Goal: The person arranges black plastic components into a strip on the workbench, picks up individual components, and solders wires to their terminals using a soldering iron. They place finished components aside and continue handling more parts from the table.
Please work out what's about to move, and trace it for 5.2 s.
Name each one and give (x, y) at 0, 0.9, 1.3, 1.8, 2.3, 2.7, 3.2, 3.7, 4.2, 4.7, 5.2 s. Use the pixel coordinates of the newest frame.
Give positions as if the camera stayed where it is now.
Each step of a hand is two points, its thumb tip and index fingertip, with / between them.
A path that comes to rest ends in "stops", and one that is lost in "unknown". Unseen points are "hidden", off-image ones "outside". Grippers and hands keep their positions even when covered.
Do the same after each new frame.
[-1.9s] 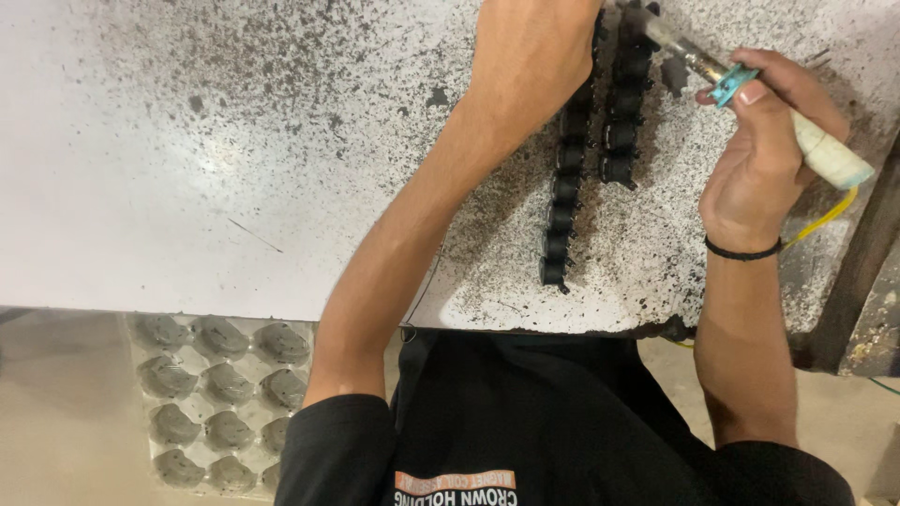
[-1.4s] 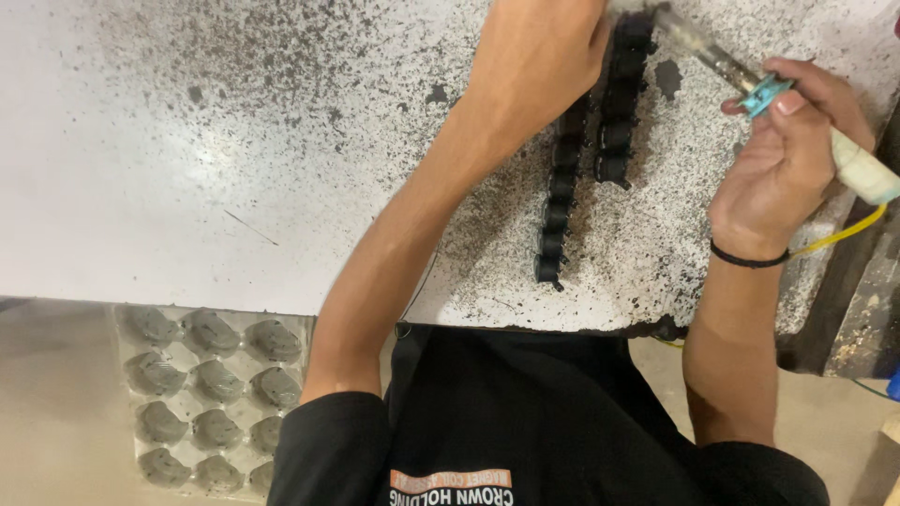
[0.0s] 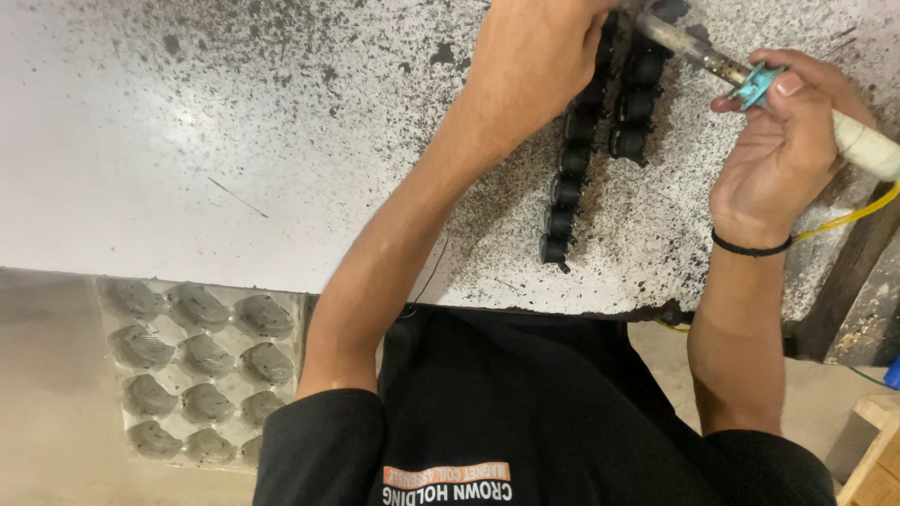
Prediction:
soldering iron with cream handle and teal collar: (771, 96) (770, 99) (771, 99) (753, 139) (749, 127) (744, 128) (744, 131) (744, 130) (763, 149) (718, 179) (726, 175)
left hand: (599, 8)/outside (607, 4)/outside (607, 3)/outside (582, 51)/(596, 38) (581, 51)/(593, 42) (588, 45)/(598, 40) (589, 47)/(597, 43) (588, 42)/(597, 39) (580, 52)/(581, 41) (576, 81)/(585, 71) (581, 89)/(589, 76)
right hand: (795, 86)/(776, 67) (788, 94)/(777, 69) (788, 91)/(775, 66) (762, 139)/(769, 116) (761, 123)/(749, 99) (756, 123)/(741, 102) (752, 128)/(741, 103) (755, 131)/(748, 101) (771, 152)/(770, 121) (727, 178)/(718, 148) (740, 174)/(728, 145)

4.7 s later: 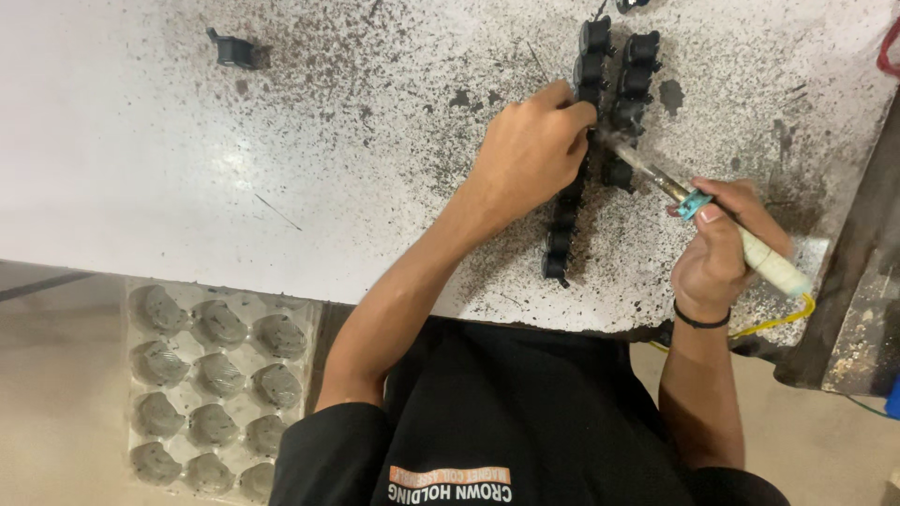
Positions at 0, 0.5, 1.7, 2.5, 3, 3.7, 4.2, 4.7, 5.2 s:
soldering iron with cream handle and teal collar: (706, 214) (714, 211) (716, 216) (725, 244) (704, 246) (703, 249) (694, 253) (791, 267) (863, 370)
left hand: (575, 129)/(583, 120) (580, 135)/(587, 125) (575, 139)/(589, 128) (570, 145)/(576, 131) (575, 162)/(586, 149) (574, 164)/(581, 159) (572, 161)/(583, 156) (559, 162)/(565, 158) (336, 213)/(341, 206)
right hand: (714, 213)/(704, 187) (726, 211)/(713, 185) (729, 213)/(722, 190) (734, 244)/(733, 216) (715, 242)/(704, 216) (709, 250)/(702, 224) (709, 250)/(701, 226) (810, 275)/(799, 244) (897, 402)/(863, 365)

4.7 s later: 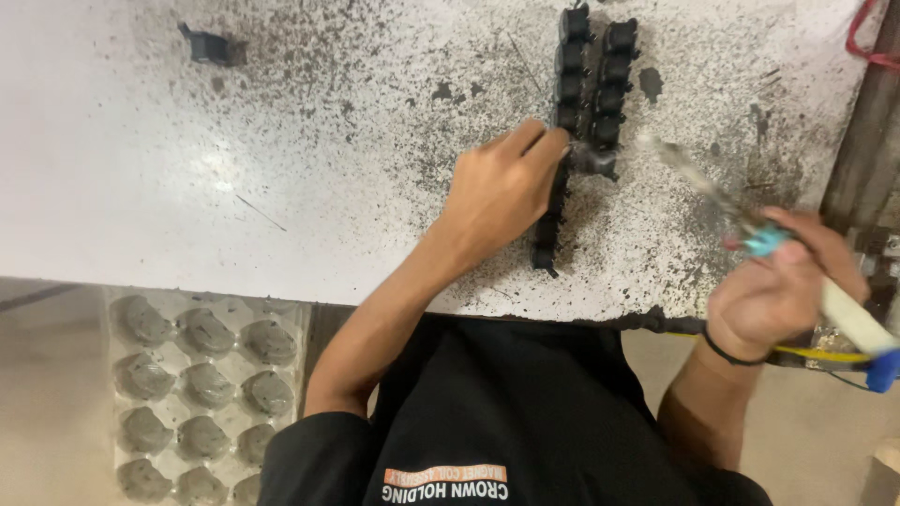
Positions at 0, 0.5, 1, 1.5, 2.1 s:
soldering iron with cream handle and teal collar: (773, 249) (845, 349) hidden hidden hidden
thin solder wire: hidden hidden hidden (397, 187) (384, 278)
small black plastic coil component: hidden outside outside outside (295, 40)
left hand: (544, 154)/(549, 150) (321, 213)/(326, 206) (343, 217)/(340, 210) (401, 203)/(389, 201) (407, 186)/(401, 174)
right hand: (792, 256)/(780, 226) (878, 378)/(844, 344) (739, 58)/(735, 39) outside (350, 23)/outside

